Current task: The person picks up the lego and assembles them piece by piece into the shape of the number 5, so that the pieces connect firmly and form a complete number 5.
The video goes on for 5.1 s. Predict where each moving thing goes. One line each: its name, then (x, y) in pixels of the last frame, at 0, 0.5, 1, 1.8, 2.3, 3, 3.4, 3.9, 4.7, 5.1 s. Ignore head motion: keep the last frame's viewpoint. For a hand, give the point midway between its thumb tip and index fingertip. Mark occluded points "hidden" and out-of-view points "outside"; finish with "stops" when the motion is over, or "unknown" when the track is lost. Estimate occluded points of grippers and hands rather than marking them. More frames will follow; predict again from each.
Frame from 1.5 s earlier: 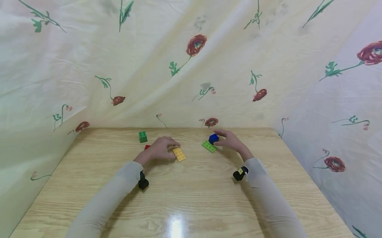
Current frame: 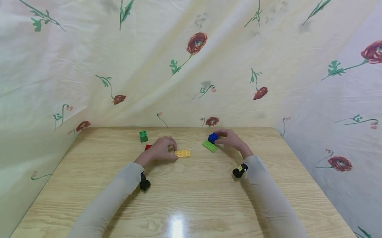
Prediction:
blue square lego brick: (213, 138) (213, 138) (213, 138) (212, 138) (211, 135) (201, 132) (197, 133) (193, 138) (190, 142) (189, 144)
right hand: (220, 137) (219, 137) (221, 137) (220, 136) (217, 133) (208, 131) (204, 133) (200, 136) (197, 141) (196, 143)

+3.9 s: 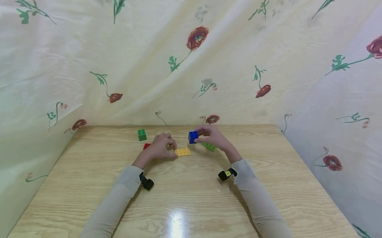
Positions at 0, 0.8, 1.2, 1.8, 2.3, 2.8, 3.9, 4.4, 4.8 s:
blue square lego brick: (193, 138) (190, 142) (189, 144) (187, 146) stops
right hand: (201, 136) (197, 142) (196, 143) (195, 144) (194, 146) stops

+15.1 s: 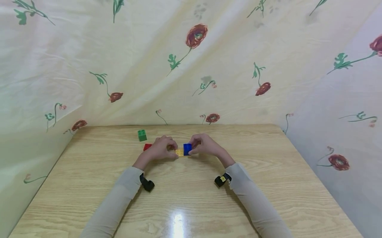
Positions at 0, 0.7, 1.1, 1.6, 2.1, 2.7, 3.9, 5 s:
right hand: (195, 150) (195, 150) (195, 149) (203, 146) (214, 145) (219, 147) stops

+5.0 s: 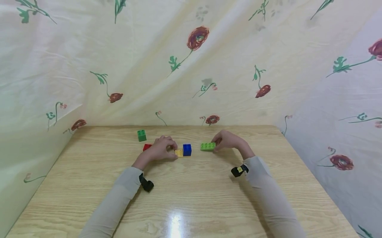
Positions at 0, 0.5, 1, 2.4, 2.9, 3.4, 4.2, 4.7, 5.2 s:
flat lime green lego plate: (208, 147) (201, 143) (193, 138) (183, 144) stops
right hand: (219, 146) (212, 143) (204, 139) (195, 145) stops

